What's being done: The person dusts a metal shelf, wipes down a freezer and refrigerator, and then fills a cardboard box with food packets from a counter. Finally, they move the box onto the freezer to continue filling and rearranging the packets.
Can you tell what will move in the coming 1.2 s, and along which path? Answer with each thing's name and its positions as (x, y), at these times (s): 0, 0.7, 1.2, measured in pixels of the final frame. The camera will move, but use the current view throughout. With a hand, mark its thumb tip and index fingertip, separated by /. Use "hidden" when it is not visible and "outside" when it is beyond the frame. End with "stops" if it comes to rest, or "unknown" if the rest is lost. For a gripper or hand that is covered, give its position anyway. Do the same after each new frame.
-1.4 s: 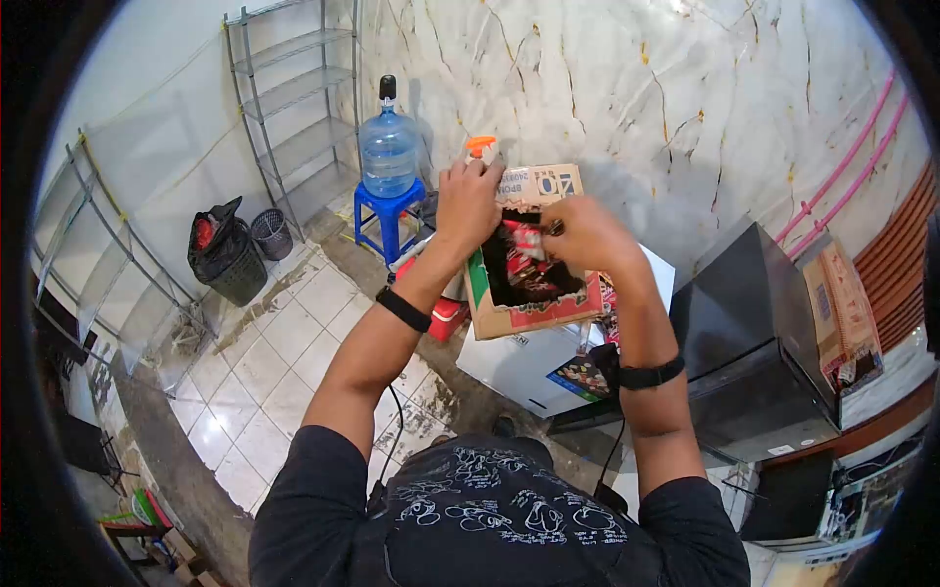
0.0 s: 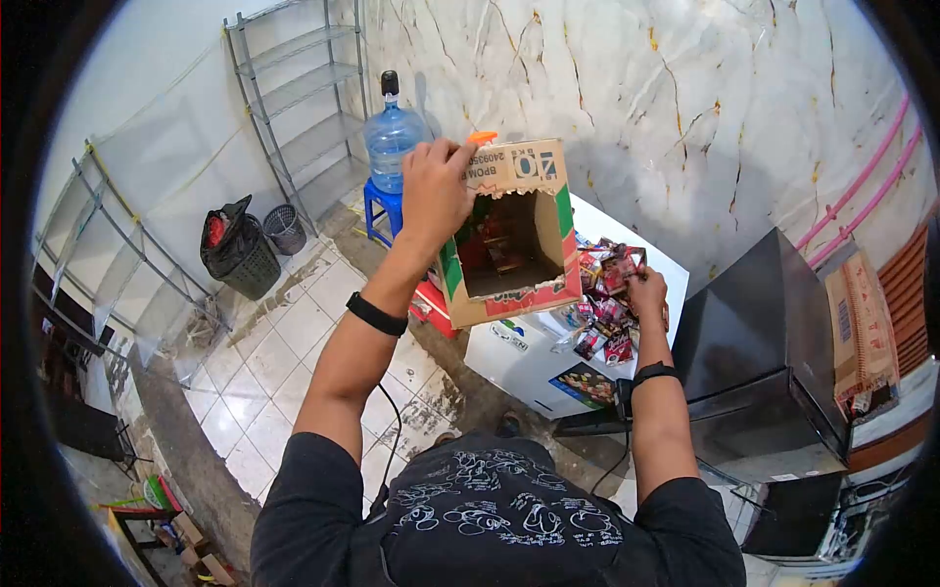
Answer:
cardboard box with torn opening: (508, 233) (534, 279) (515, 293)
bunch of red food packets: (620, 271) (621, 306) hidden
left hand: (465, 181)/(475, 148) (520, 227)/(533, 202) (535, 298)/(550, 270)
right hand: (636, 275)/(644, 269) (517, 283)/(513, 264) (525, 290)/(527, 271)

